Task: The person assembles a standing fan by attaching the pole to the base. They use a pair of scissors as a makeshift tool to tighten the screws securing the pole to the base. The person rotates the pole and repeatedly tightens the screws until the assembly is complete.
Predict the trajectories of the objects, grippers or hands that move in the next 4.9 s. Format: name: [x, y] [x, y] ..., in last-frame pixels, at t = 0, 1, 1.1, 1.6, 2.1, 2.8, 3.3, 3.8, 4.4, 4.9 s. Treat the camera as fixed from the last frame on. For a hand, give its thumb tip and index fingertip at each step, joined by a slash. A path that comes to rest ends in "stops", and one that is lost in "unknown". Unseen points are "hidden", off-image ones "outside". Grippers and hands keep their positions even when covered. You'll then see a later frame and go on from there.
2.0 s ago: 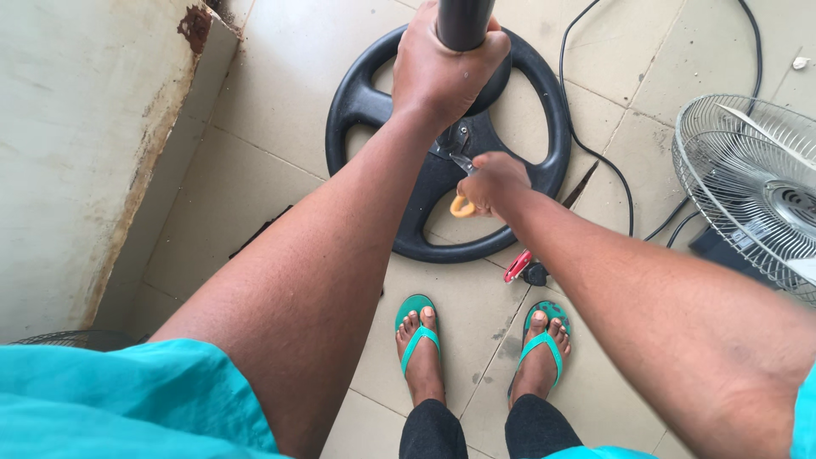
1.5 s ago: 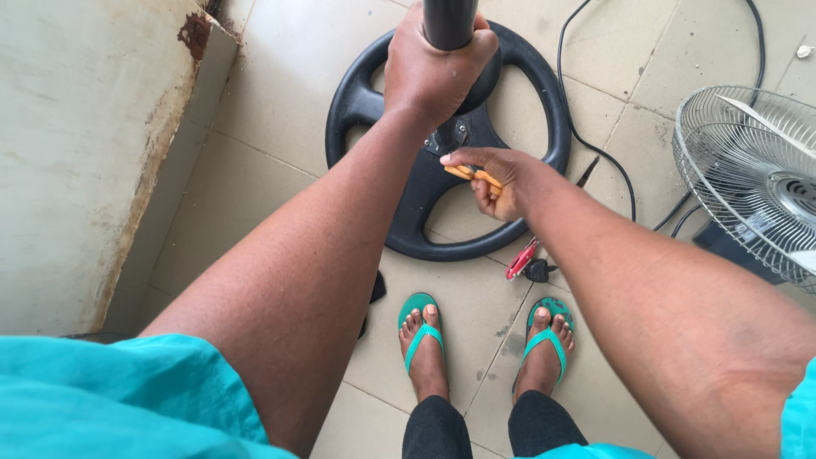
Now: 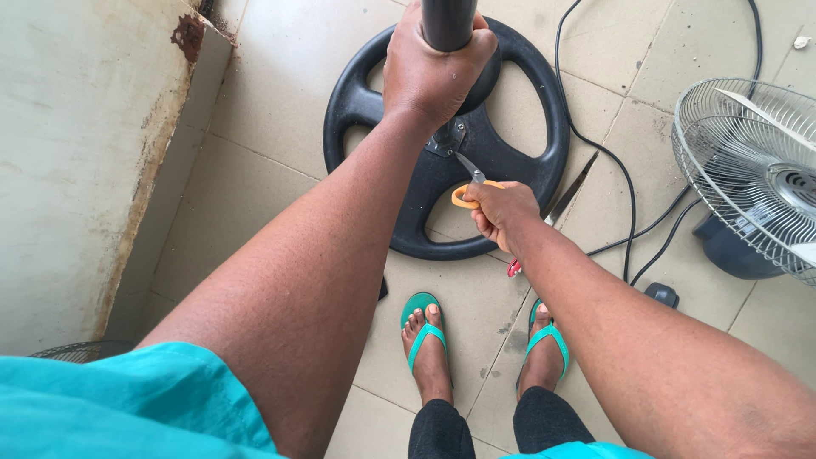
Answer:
orange-handled scissors: [474, 184] [468, 185] [471, 184] [474, 184] [464, 188] [466, 186] [464, 187] [448, 148] [471, 151] [482, 164]
left hand: [485, 42]/[472, 29] [469, 29]/[449, 26] [458, 28]/[440, 22] outside/[393, 17] [434, 43]/[408, 34] [435, 49]/[408, 31] [442, 50]/[420, 44] [446, 55]/[424, 49] [442, 54]/[411, 30] [438, 46]/[408, 28]
right hand: [466, 194]/[470, 196] [460, 197]/[463, 197] [461, 195]/[464, 197] [465, 202]/[478, 190] [459, 204]/[476, 179] [458, 202]/[481, 179] [455, 205]/[476, 186] [453, 138]/[447, 153] [465, 113]/[473, 142] [520, 148]/[503, 153]

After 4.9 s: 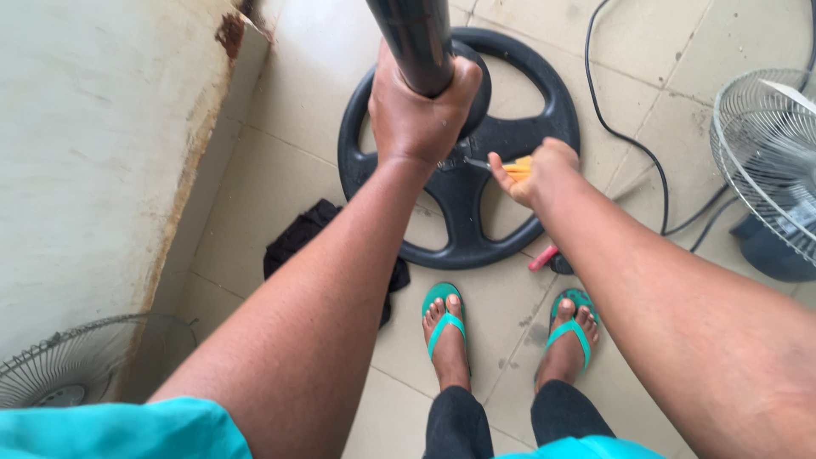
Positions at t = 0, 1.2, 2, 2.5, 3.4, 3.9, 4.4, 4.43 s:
orange-handled scissors: [506, 167] [490, 182] [498, 168] [494, 162] [502, 160] [482, 175] [490, 177] [491, 179]
left hand: [466, 65]/[436, 47] [474, 68]/[446, 50] [467, 81]/[433, 54] [464, 82]/[433, 52] [468, 88]/[445, 74] [467, 89]/[449, 82] [473, 88]/[441, 72] [471, 89]/[441, 74]
right hand: [546, 151]/[529, 155] [496, 161]/[471, 192] [509, 124]/[490, 173] [491, 126]/[496, 145] [483, 164]/[522, 138] [485, 197]/[510, 177] [499, 161]/[464, 190] [501, 163]/[462, 189]

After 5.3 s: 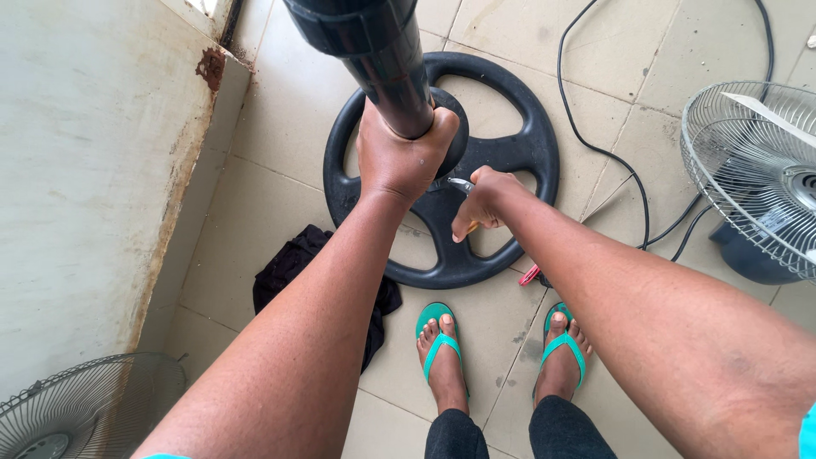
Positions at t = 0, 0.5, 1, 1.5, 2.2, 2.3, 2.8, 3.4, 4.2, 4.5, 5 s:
black fan stand (pole with round base): [449, 162] [453, 157] [450, 159] [454, 152] [437, 147] [442, 147] [439, 150] [452, 148] [459, 158] stops
orange-handled scissors: [469, 194] [453, 201] [470, 185] [485, 160] [476, 169] [477, 166] [522, 187] [500, 192] [490, 187] [487, 186] [487, 177]
left hand: [446, 122]/[421, 105] [452, 118]/[422, 97] [447, 123]/[435, 133] [449, 122]/[436, 128] [454, 89]/[427, 85] [454, 93]/[429, 88] [462, 115]/[449, 93] [474, 106]/[461, 87] [466, 121]/[464, 106] stops
right hand: [454, 233]/[475, 185] [444, 212]/[449, 189] [453, 185]/[460, 187] [468, 150]/[470, 169] [469, 169]/[478, 169] [471, 168]/[481, 171] [516, 183]/[526, 188] [487, 210]/[492, 191] [480, 205]/[484, 186] [480, 200]/[484, 184] [478, 193]/[485, 180]

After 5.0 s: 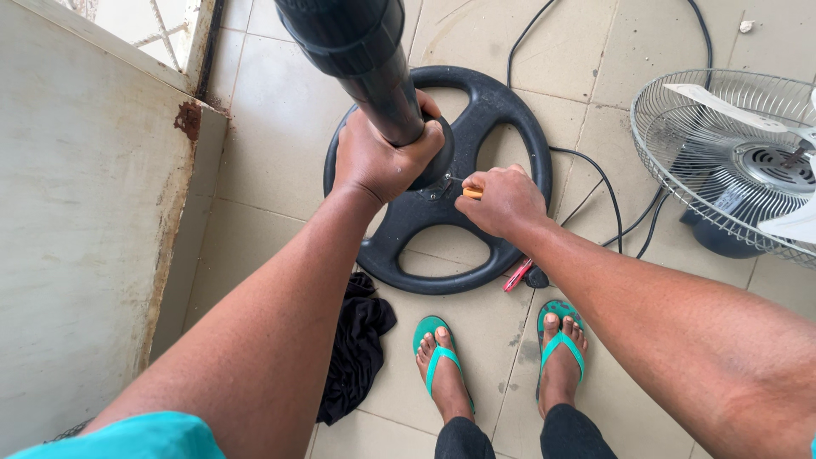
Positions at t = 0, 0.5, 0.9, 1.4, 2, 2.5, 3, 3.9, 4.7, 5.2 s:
orange-handled scissors: [469, 189] [477, 181] [467, 190] [478, 197] [481, 177] [487, 162] [477, 173] [479, 180] [464, 186] [467, 161]
right hand: [462, 204]/[468, 191] [469, 184]/[475, 183] [458, 202]/[467, 192] [493, 166]/[485, 178] [525, 153]/[499, 167] [476, 174]/[503, 136] [490, 193]/[510, 162] [489, 164]/[450, 188] [457, 174]/[465, 191] [452, 155]/[476, 187]

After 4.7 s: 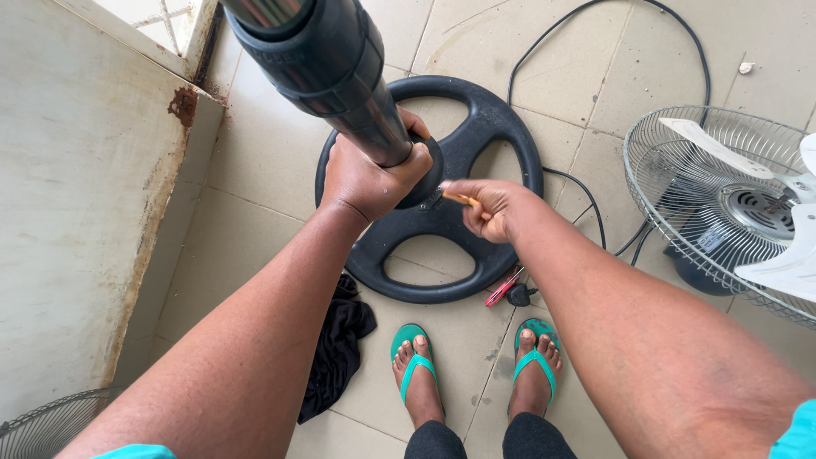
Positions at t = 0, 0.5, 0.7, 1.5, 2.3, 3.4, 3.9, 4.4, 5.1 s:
black fan stand (pole with round base): [422, 186] [427, 184] [428, 184] [427, 180] [423, 184] [435, 179] [429, 174] [407, 179] [402, 164]
orange-handled scissors: [458, 196] [462, 175] [468, 174] [477, 195] [473, 192] hidden [466, 194] [478, 204] [459, 200]
left hand: [425, 158]/[422, 140] [428, 157]/[426, 139] [432, 156]/[429, 139] [428, 152]/[425, 137] [425, 153]/[424, 137] [430, 161]/[424, 143] [440, 150]/[419, 138] [424, 150]/[404, 124] [418, 136]/[395, 114]
right hand: [452, 185]/[459, 201] [448, 168]/[470, 201] [457, 154]/[465, 194] [511, 188]/[478, 197] [480, 206]/[505, 174] [457, 192]/[459, 186] [467, 211]/[470, 199] [480, 225]/[480, 204] [467, 220]/[461, 197]

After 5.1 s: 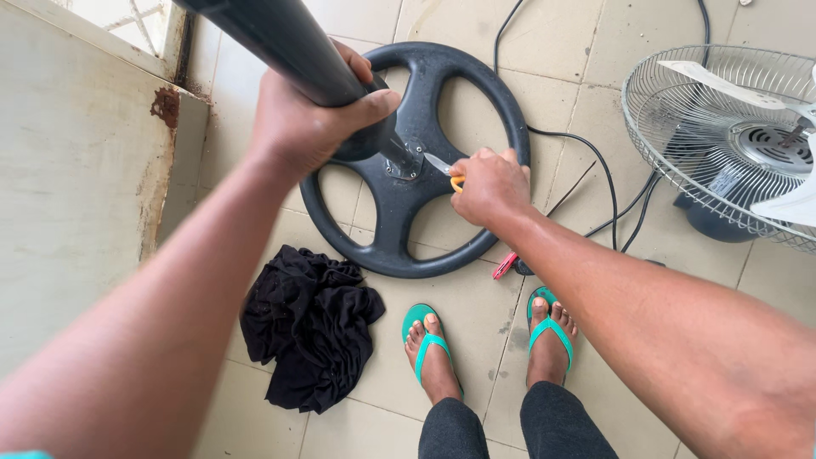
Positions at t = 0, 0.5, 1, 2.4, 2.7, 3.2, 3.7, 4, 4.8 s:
black fan stand (pole with round base): [377, 138] [393, 140] [394, 141] [386, 131] [368, 128] [364, 113] [396, 129] [399, 120] [391, 117]
orange-handled scissors: [450, 175] [444, 166] [444, 164] [434, 154] [457, 171] [448, 168] [440, 153] [438, 151] [434, 145]
left hand: [391, 106]/[363, 84] [388, 84]/[373, 95] [395, 96]/[379, 103] [387, 92]/[366, 87] [381, 102]/[361, 79] [379, 91]/[361, 61] [395, 80]/[373, 83] stops
right hand: [460, 194]/[453, 171] [453, 191]/[444, 167] [451, 187]/[445, 166] [438, 176]/[438, 169] [456, 192]/[459, 181] [453, 193]/[456, 171] [450, 177]/[441, 155] [430, 152]/[431, 152] [439, 160]/[453, 165]

